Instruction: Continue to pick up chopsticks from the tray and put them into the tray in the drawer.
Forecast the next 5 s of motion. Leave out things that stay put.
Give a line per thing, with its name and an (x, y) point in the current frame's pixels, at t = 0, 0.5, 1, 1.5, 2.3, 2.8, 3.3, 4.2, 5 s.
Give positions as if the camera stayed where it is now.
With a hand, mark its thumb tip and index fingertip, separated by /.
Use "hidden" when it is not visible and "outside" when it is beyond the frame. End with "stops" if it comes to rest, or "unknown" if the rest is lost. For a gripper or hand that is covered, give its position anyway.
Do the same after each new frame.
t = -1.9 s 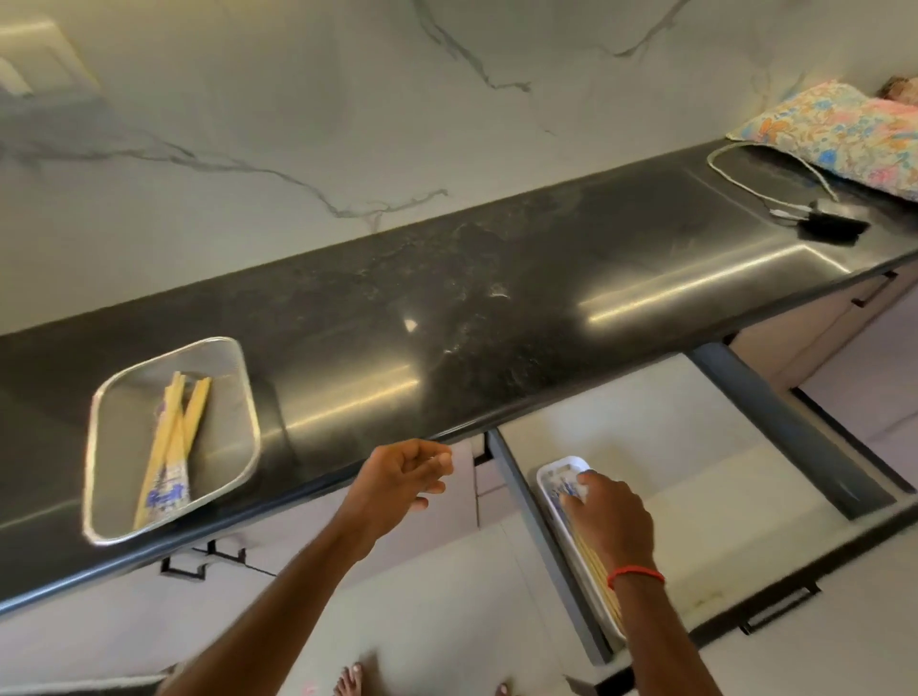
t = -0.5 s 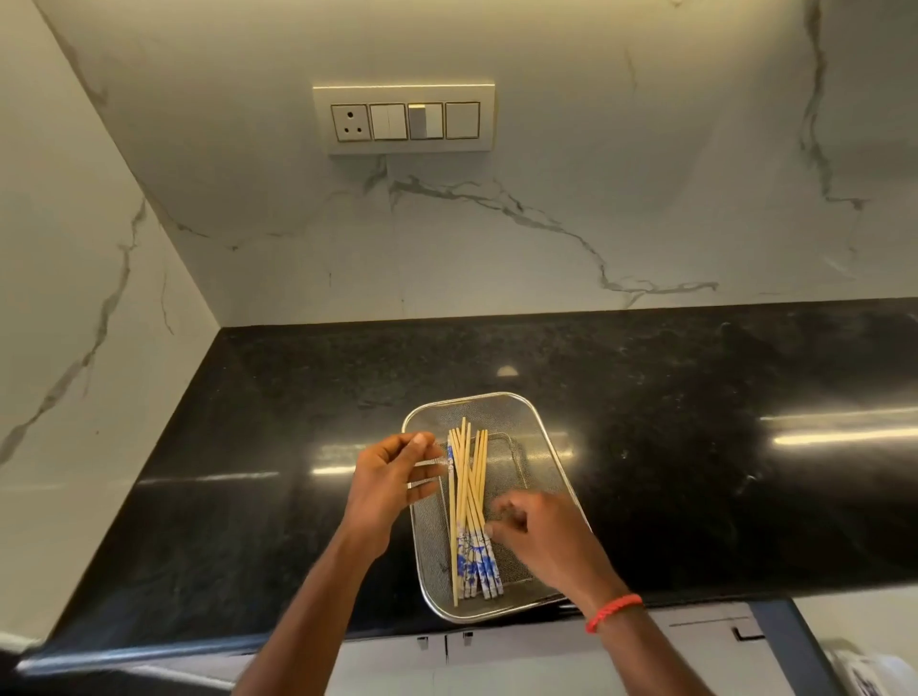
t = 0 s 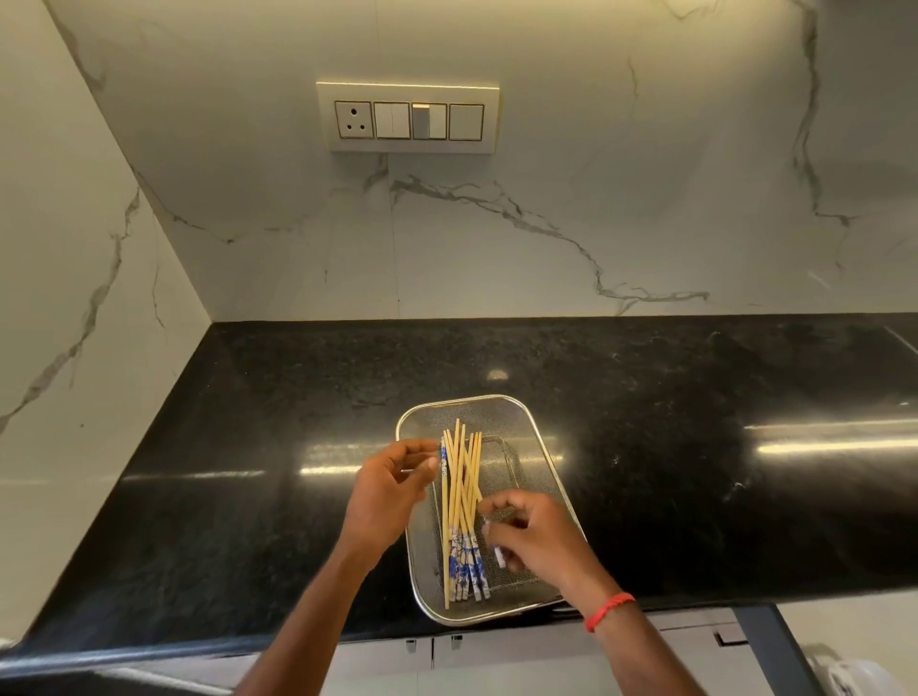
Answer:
bunch of wooden chopsticks with blue-white tops: (486, 517) (466, 451) (397, 481) (463, 486) (423, 475) (568, 530) (661, 587) (765, 598) outside
left hand: (439, 465)/(443, 443) (475, 466)/(487, 457) (408, 465)/(421, 452) (470, 469)/(488, 478) (432, 462)/(445, 461) (577, 503)/(592, 513) (670, 580)/(683, 579) (760, 621)/(765, 612) outside
right hand: (488, 528)/(483, 510) (512, 418)/(494, 412) (475, 569)/(474, 552) (494, 422)/(475, 410) (496, 541)/(477, 538) (577, 457)/(582, 448) (702, 499)/(691, 484) (811, 526)/(816, 498) outside

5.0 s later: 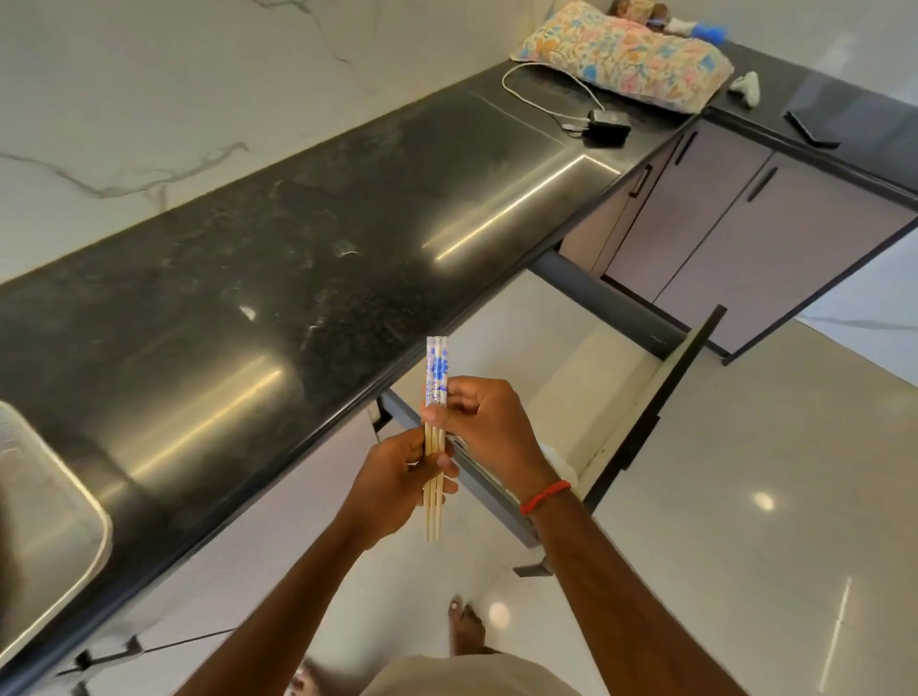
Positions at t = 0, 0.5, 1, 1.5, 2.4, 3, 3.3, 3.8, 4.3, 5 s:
bunch of wooden chopsticks with blue-white tops: (435, 436) (534, 397) (517, 435) (511, 451) hidden hidden hidden hidden hidden hidden
left hand: (448, 451)/(456, 457) (500, 451)/(499, 449) (484, 450)/(480, 459) (471, 457)/(466, 462) (351, 408)/(353, 410) outside/(28, 495) outside outside outside outside
right hand: (427, 402)/(434, 390) (524, 379)/(526, 375) (512, 420)/(511, 419) (516, 449)/(514, 448) (412, 407)/(430, 407) (136, 447)/(170, 432) outside outside outside outside

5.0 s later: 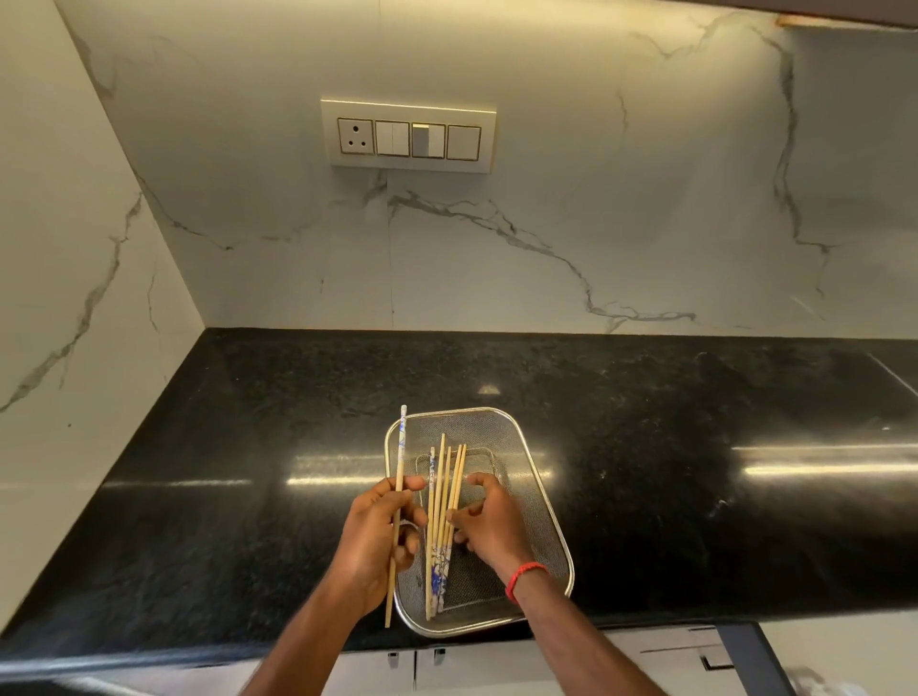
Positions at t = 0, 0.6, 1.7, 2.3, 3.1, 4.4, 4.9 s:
bunch of wooden chopsticks with blue-white tops: (396, 517) (410, 517) (395, 514) (410, 520) (508, 535) outside outside
left hand: (402, 491)/(423, 487) (408, 484)/(437, 491) (392, 497)/(392, 464) (413, 499)/(420, 480) (511, 523)/(523, 502) (887, 684)/(901, 690) outside
right hand: (453, 513)/(467, 480) (459, 474)/(450, 459) (441, 515)/(451, 483) (440, 509)/(444, 488) (510, 525)/(513, 502) outside/(860, 674) outside

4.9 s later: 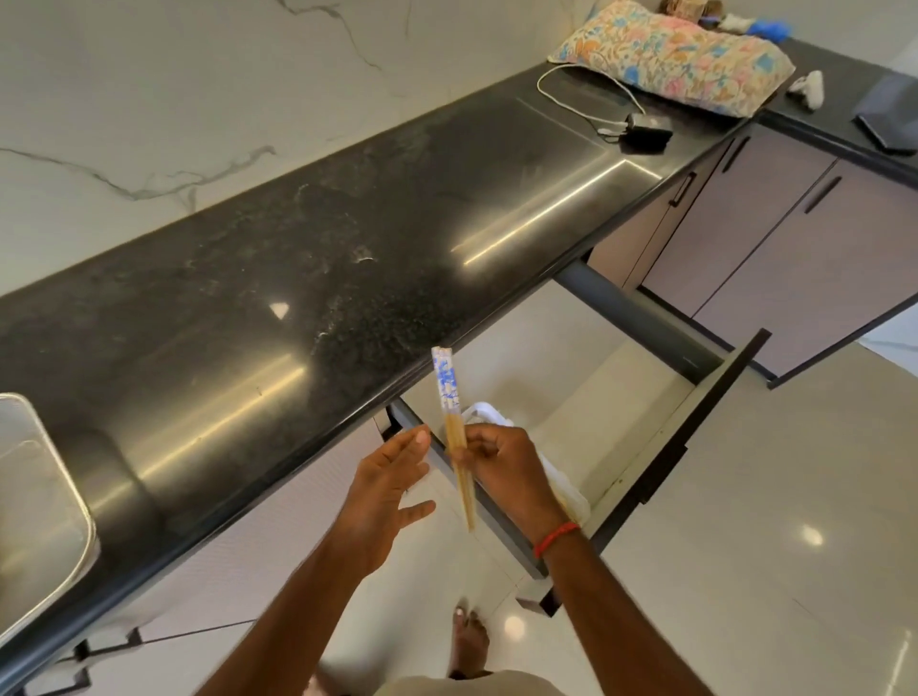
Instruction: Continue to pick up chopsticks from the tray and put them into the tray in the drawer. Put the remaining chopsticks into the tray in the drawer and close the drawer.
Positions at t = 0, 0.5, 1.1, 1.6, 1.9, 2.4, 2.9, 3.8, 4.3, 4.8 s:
bunch of wooden chopsticks with blue-white tops: (456, 436) (510, 454) (517, 470) (516, 468) hidden hidden hidden hidden hidden hidden
left hand: (431, 438)/(435, 427) (411, 447)/(431, 451) (429, 452)/(446, 457) (412, 461)/(430, 464) (393, 458)/(410, 462) (341, 452)/(361, 449) (182, 481)/(210, 473) outside outside outside
right hand: (450, 449)/(444, 441) (514, 466)/(523, 474) (524, 472)/(521, 478) (509, 478)/(512, 482) (505, 474)/(508, 474) (426, 435)/(434, 428) (264, 460)/(268, 445) outside outside outside

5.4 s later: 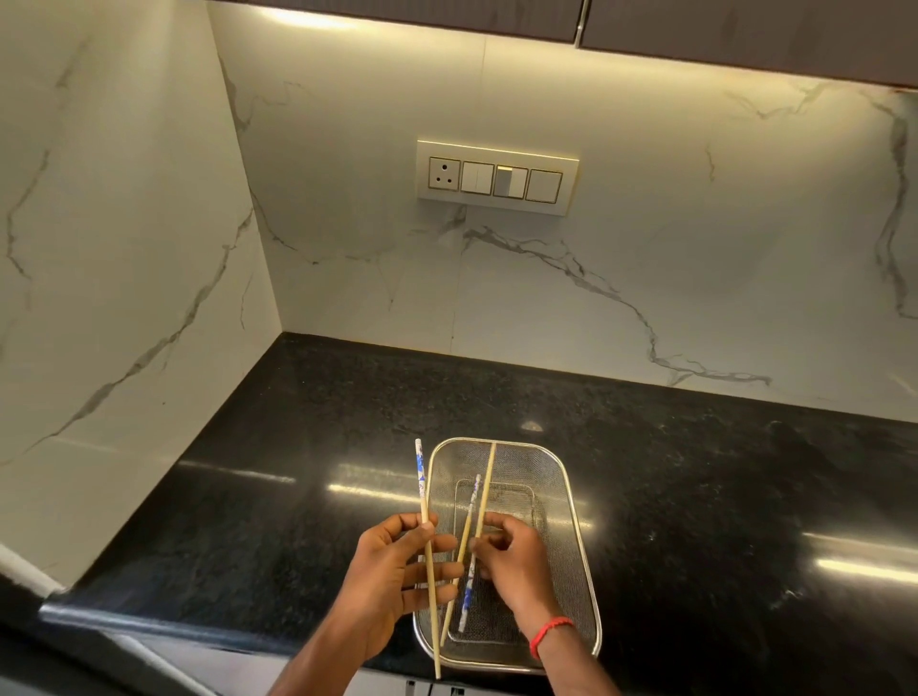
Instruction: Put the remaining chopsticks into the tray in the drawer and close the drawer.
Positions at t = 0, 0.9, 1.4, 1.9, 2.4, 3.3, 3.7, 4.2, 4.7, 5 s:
bunch of wooden chopsticks with blue-white tops: (429, 557) (442, 569) (460, 568) (563, 599) (710, 675) outside outside outside outside outside
left hand: (431, 530)/(440, 528) (443, 554)/(448, 537) (466, 558)/(469, 538) (573, 590)/(580, 577) (733, 676)/(738, 658) outside outside outside outside outside
right hand: (473, 543)/(479, 518) (469, 560)/(483, 527) (497, 572)/(502, 548) (578, 637)/(582, 610) outside outside outside outside outside outside

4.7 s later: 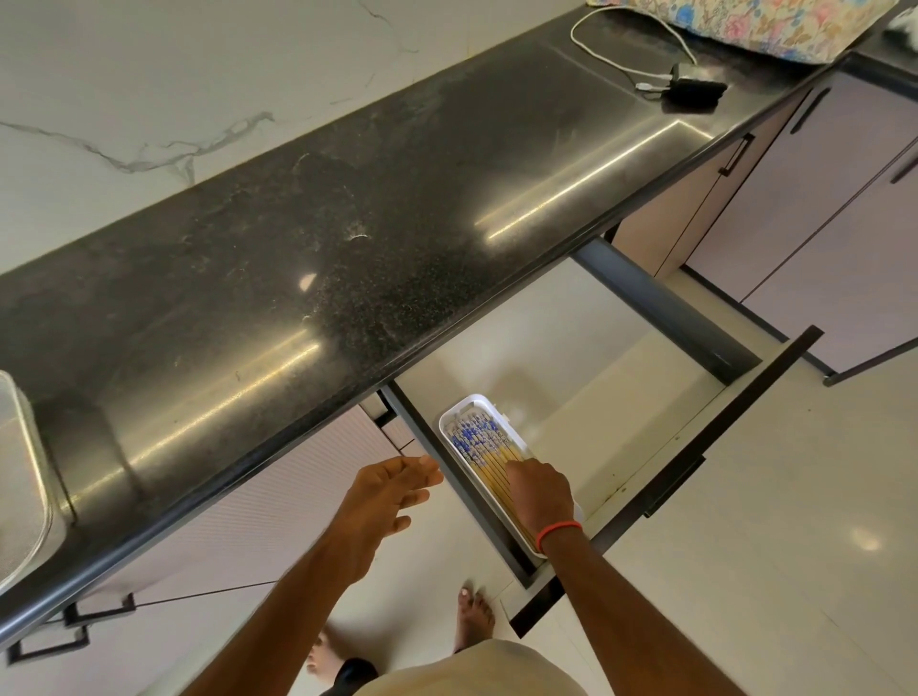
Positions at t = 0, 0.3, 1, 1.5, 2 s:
kitchen drawer with dark sides: (588, 402) (588, 402) (588, 402) (562, 396) (548, 379)
left hand: (428, 461)/(442, 467) (428, 467)/(441, 472) (463, 517)/(468, 523) (514, 606)/(501, 607) (470, 558)/(469, 555)
right hand: (513, 478)/(513, 475) (511, 475)/(518, 476) (600, 494)/(621, 477) (590, 523)/(648, 491) (546, 470)/(580, 450)

